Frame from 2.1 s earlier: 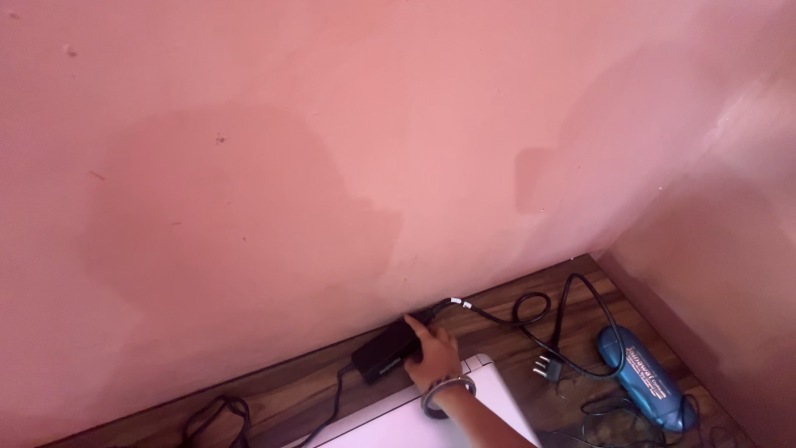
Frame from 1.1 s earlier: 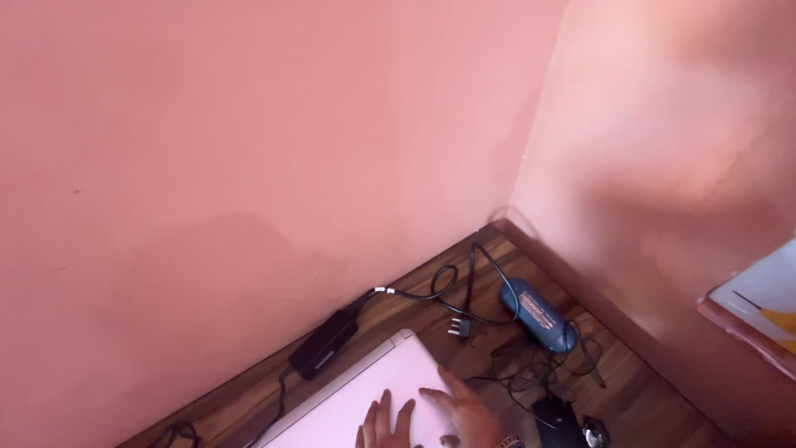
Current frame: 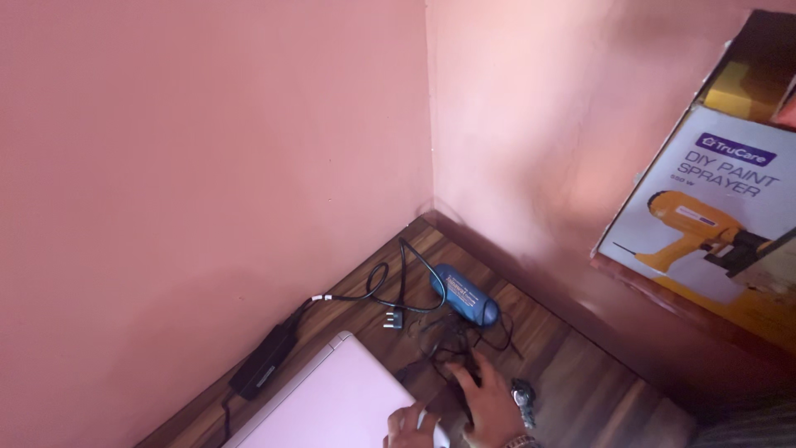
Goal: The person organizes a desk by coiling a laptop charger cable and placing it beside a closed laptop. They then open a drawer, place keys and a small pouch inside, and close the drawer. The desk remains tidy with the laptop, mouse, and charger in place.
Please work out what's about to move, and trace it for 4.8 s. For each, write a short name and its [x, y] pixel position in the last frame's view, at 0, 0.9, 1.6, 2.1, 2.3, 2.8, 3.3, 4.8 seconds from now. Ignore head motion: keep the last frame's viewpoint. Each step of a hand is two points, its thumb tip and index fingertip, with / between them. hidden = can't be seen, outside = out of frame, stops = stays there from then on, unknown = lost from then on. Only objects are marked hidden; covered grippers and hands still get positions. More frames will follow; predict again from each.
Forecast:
black wired mouse: [473, 383] [483, 400] stops
left hand: [432, 431]/[437, 417] outside outside outside outside outside outside outside
right hand: [470, 428]/[449, 364] outside outside outside outside outside outside outside

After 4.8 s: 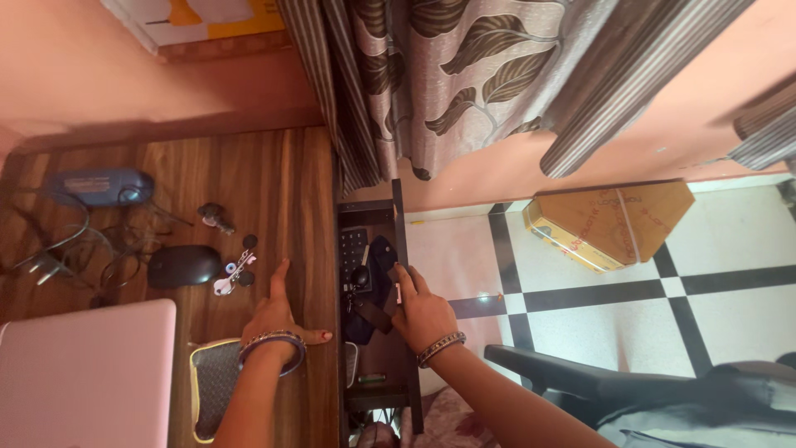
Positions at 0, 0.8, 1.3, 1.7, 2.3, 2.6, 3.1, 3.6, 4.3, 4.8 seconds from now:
dark wooden drawer: [376, 305] [399, 296] [407, 294] stops
small white plastic basket: [350, 365] [350, 365] [350, 365] [350, 365] [350, 365] [418, 353] [413, 350] [405, 354] [376, 358] [376, 358]
left hand: [329, 344]/[278, 261] [334, 335]/[282, 256] [333, 332]/[280, 254] [334, 333]/[281, 254] [333, 330]/[280, 252] [334, 329]/[280, 250] [333, 330]/[279, 251] [331, 331]/[277, 250] [309, 327]/[286, 278] [246, 301]/[237, 281]
right hand: [401, 313]/[401, 263] [448, 294]/[445, 252] [469, 294]/[464, 248] [478, 293]/[475, 247] [428, 329]/[430, 306] [436, 335]/[427, 319] [435, 332]/[426, 321] [409, 327]/[414, 319] [307, 338]/[297, 312] [316, 330]/[291, 300]

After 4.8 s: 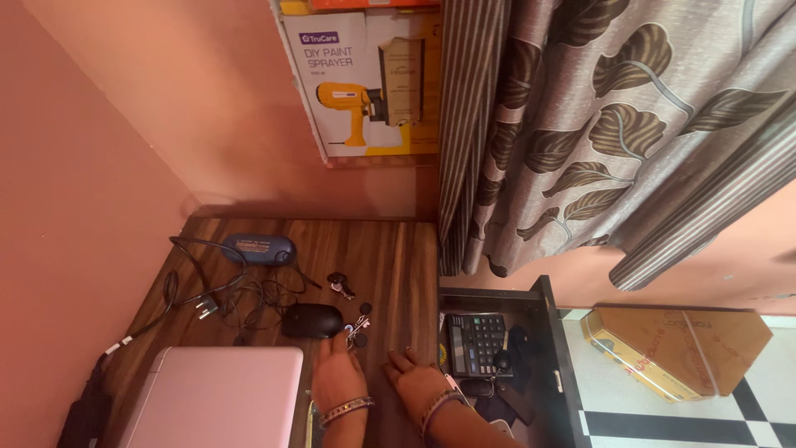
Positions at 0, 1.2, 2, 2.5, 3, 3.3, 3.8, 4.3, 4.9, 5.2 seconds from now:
bunch of silver and black keys: [357, 327] [355, 365] [378, 408] [406, 376] [422, 380] [450, 380] [481, 392] [501, 410] [501, 420] [505, 413]
left hand: [353, 352]/[348, 333] [352, 357]/[345, 351] [361, 397]/[363, 377] [377, 392]/[377, 360] [413, 376]/[423, 368] [434, 375]/[436, 365] [480, 404]/[477, 385] [500, 415]/[498, 405] [494, 425]/[493, 414] [499, 420]/[500, 409]
right hand: [404, 394]/[385, 361] [365, 369]/[371, 331] [388, 358]/[367, 389] [412, 388]/[398, 372] [442, 419]/[439, 354] [479, 380]/[468, 352] [490, 371]/[470, 377] [507, 407]/[498, 401] [516, 413]/[507, 407] [511, 411]/[500, 406]

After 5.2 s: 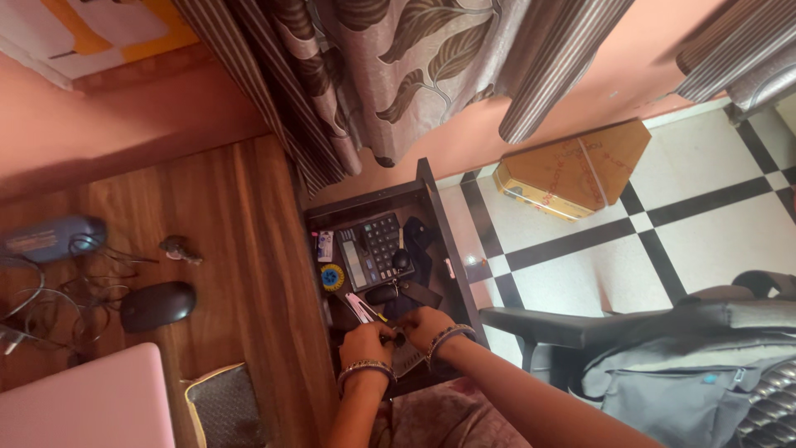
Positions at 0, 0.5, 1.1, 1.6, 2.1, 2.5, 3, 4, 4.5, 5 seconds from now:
bunch of silver and black keys: [394, 336] [400, 328] [399, 332] [399, 355] [400, 386] stops
black-headed keys on a ring: [179, 250] [179, 250] [179, 250] [179, 250] [179, 250] [179, 250] [179, 250] [226, 316] [259, 336] [249, 382]
left hand: [391, 344]/[391, 332] [388, 340]/[393, 341] [390, 349]/[394, 351] [395, 352]/[400, 352] [358, 334]/[361, 326] [268, 333]/[269, 321] [218, 318]/[188, 294] [220, 331]/[221, 320] [247, 355]/[241, 347] [209, 402]/[219, 382]
right hand: [407, 325]/[398, 323] [408, 324]/[398, 322] [404, 327]/[398, 323] [406, 330]/[402, 325] [358, 302]/[348, 297] [273, 308]/[257, 297] [267, 332]/[249, 301] [257, 318]/[251, 291] [259, 333]/[248, 337] [243, 375]/[254, 395]

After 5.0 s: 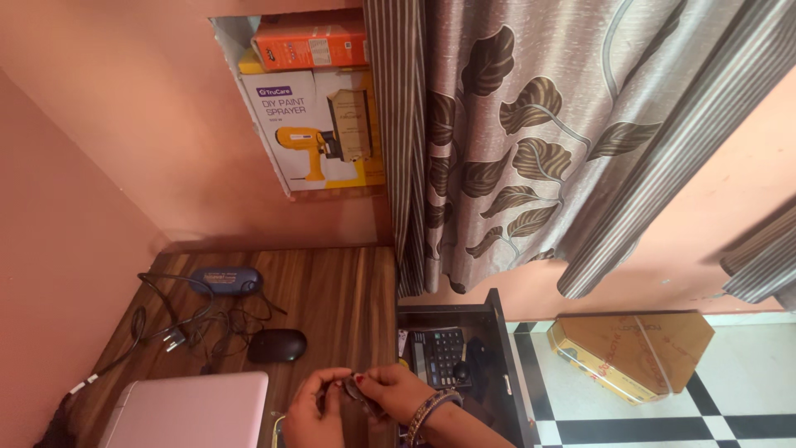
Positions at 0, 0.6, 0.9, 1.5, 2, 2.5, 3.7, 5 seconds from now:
black-headed keys on a ring: [354, 391] [372, 372] [378, 373] [386, 373] [412, 363] [436, 372] [460, 412] [472, 421]
left hand: [336, 386]/[345, 374] [367, 383]/[365, 366] [380, 380]/[368, 371] [400, 377]/[387, 367] [422, 370]/[414, 353] [446, 375]/[438, 365] [464, 411]/[456, 406] [467, 417]/[469, 417]
right hand: [360, 377]/[361, 397] [379, 375]/[385, 364] [389, 373]/[392, 370] [405, 363]/[396, 378] [420, 360]/[418, 364] [452, 368]/[451, 366] [471, 412]/[471, 408] [479, 425]/[479, 409]

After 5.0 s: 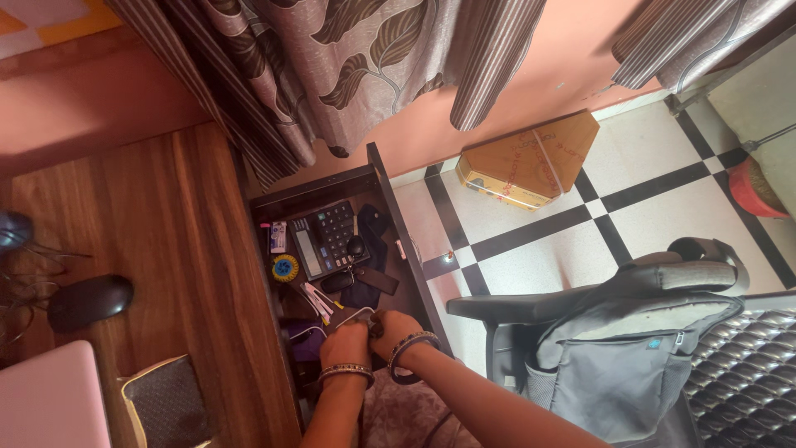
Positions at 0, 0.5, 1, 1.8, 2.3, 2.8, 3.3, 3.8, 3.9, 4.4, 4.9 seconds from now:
dark pouch with gold trim: [165, 404] [165, 404] [165, 404] [165, 404] [165, 404] [165, 404] [165, 404] [165, 404] [165, 404] [180, 392] [214, 362]
left hand: [358, 336]/[362, 333] [360, 329]/[363, 315] [358, 334]/[361, 324] [363, 331]/[368, 323] [389, 298]/[393, 273] [402, 300]/[406, 276] [271, 344]/[267, 318] [193, 403]/[155, 377] [199, 401]/[155, 379] [196, 412]/[122, 407] [206, 371]/[195, 378]
right hand: [373, 338]/[373, 320] [372, 338]/[375, 319] [369, 333]/[378, 305] [380, 319]/[383, 295] [413, 295]/[424, 256] [414, 287]/[418, 261] [284, 335]/[264, 305] [224, 402]/[215, 357] [229, 406]/[224, 357] [220, 395]/[235, 360] [243, 358]/[250, 331]

